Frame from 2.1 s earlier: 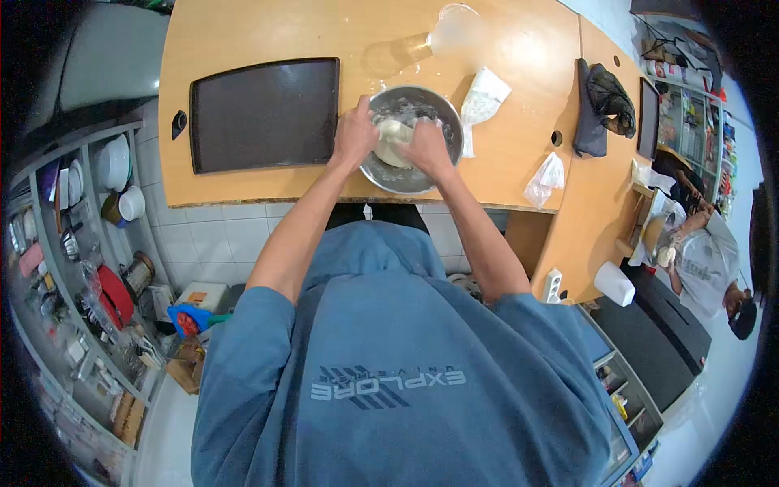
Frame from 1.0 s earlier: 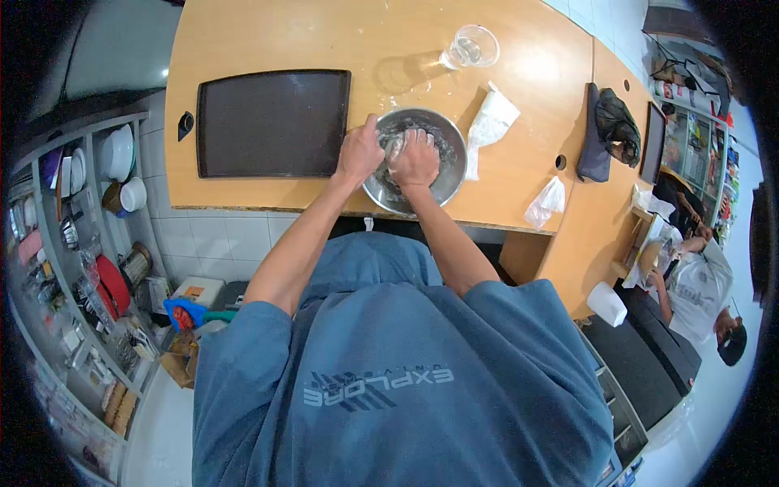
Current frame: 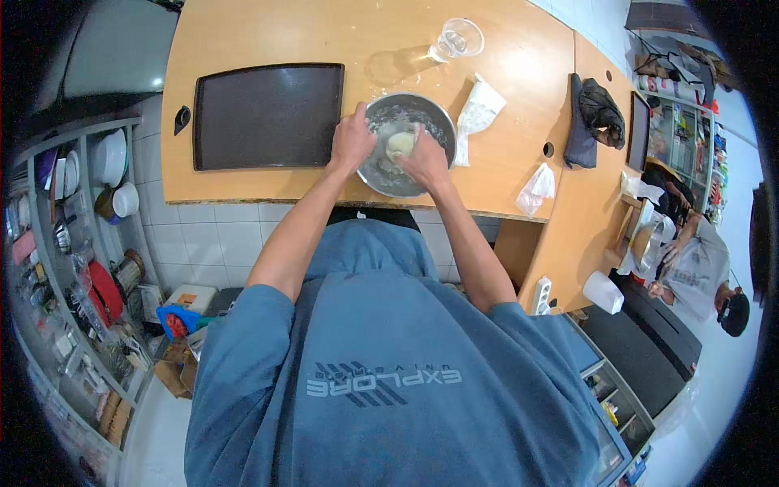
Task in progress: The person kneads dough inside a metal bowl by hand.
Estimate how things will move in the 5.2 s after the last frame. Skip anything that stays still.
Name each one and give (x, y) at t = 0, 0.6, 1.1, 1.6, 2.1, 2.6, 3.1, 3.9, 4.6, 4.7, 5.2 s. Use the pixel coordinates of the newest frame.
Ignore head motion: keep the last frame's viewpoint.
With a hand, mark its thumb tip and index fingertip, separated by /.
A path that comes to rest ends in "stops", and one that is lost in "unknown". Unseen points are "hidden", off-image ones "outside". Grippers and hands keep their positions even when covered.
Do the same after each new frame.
right hand: (394, 155)/(412, 129) (383, 142)/(397, 139) (381, 131)/(392, 131) (388, 127)/(399, 122) (398, 142)/(412, 130) (395, 139)/(399, 128) (390, 137)/(408, 140) (385, 137)/(393, 132) (392, 158)/(392, 129) (398, 161)/(397, 130) (398, 156)/(403, 137)

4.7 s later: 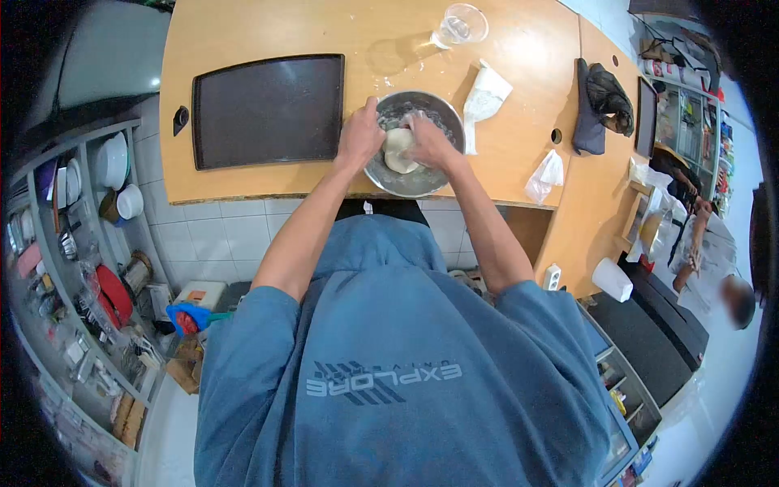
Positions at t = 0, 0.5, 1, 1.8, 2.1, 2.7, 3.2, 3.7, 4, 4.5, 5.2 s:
lump of pale dough: (400, 150) (402, 144) (395, 139) (400, 155) (408, 149) (402, 154) (400, 143) (395, 160) (394, 167) (398, 152) (397, 151)
right hand: (404, 152)/(401, 120) (403, 147)/(408, 127) (399, 146)/(399, 121) (387, 150)/(396, 146) (384, 133)/(393, 134) (408, 154)/(406, 133) (408, 147)/(413, 120) (384, 151)/(391, 150) (386, 156)/(394, 160) (391, 129)/(397, 135) (407, 124)/(410, 129)

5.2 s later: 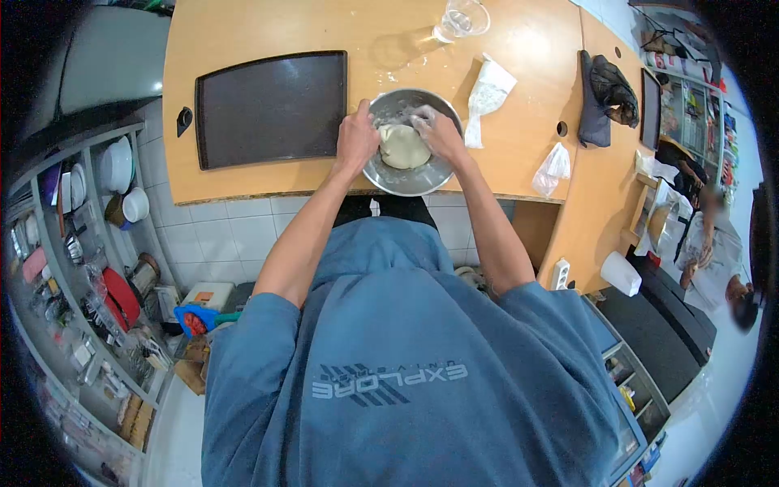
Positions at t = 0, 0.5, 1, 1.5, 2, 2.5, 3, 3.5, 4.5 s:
right hand: (412, 119)/(415, 124) (391, 148)/(400, 129) (407, 143)/(416, 114) (402, 141)/(415, 126) (388, 139)/(400, 125) (388, 118)/(398, 116) (418, 141)/(414, 116) (401, 139)/(411, 136) (394, 126)/(398, 122)

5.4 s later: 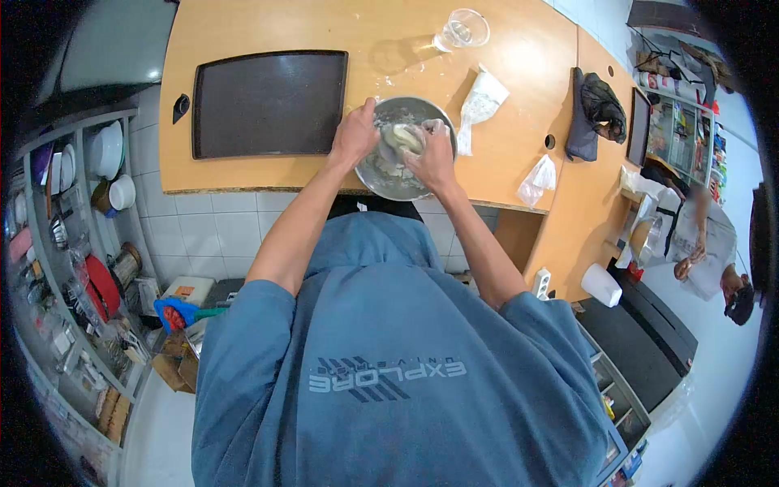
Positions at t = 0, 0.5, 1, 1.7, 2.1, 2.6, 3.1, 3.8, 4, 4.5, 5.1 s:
lump of pale dough: (405, 139) (397, 147) (388, 155) (392, 152) (397, 149) (394, 145) (397, 136) (393, 146) (394, 146) (397, 159) (399, 158)
right hand: (406, 154)/(408, 126) (387, 143)/(397, 137) (376, 156)/(386, 158) (381, 137)/(388, 143) (400, 149)/(409, 132) (393, 144)/(409, 117) (403, 143)/(401, 121) (394, 161)/(391, 134) (392, 164)/(388, 138) (393, 172)/(396, 152) (384, 150)/(393, 144)

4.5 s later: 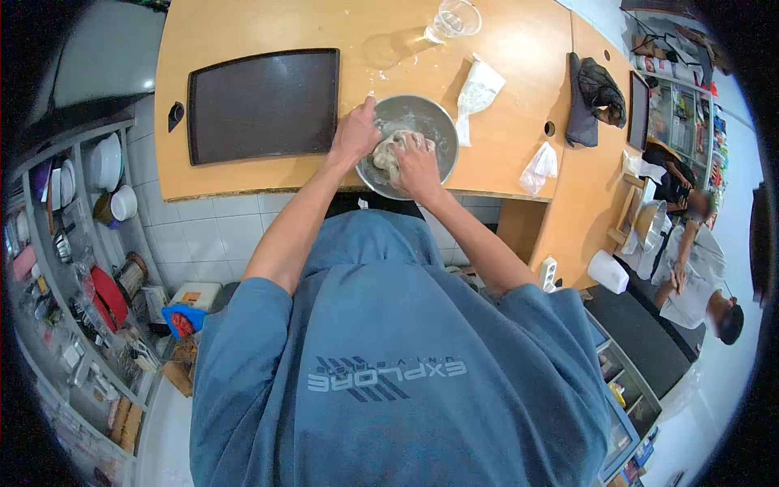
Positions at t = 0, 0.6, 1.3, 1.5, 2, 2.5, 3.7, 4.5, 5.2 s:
right hand: (392, 166)/(394, 146) (382, 146)/(391, 138) (400, 126)/(404, 117) (405, 134)/(406, 119) (393, 164)/(392, 135) (378, 141)/(390, 124) (383, 162)/(394, 131) (384, 151)/(394, 158) (383, 123)/(390, 128)

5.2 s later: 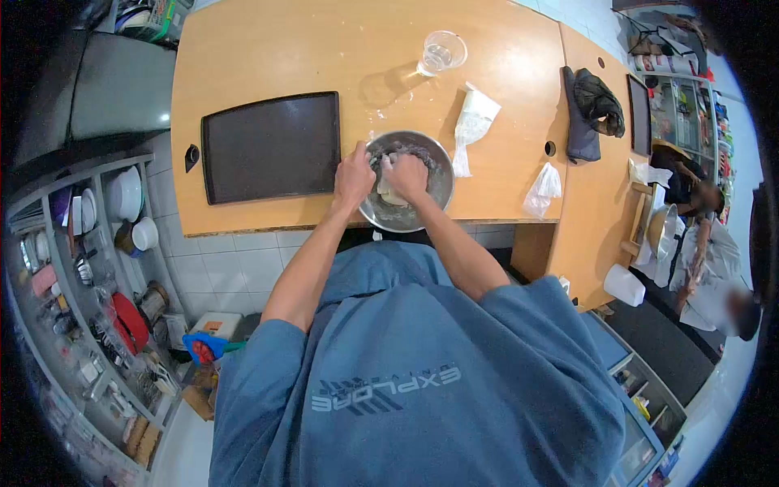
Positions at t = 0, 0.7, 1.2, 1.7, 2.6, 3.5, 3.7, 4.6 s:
lump of pale dough: (393, 187) (394, 193) (396, 190) (393, 188) (397, 172) (399, 187) (397, 196) (398, 178)
right hand: (384, 161)/(392, 165) (387, 192)/(399, 170) (388, 184)/(396, 175) (380, 183)/(393, 172) (388, 155)/(398, 150) (392, 180)/(401, 173) (392, 195)/(400, 186) (395, 152)/(405, 157)

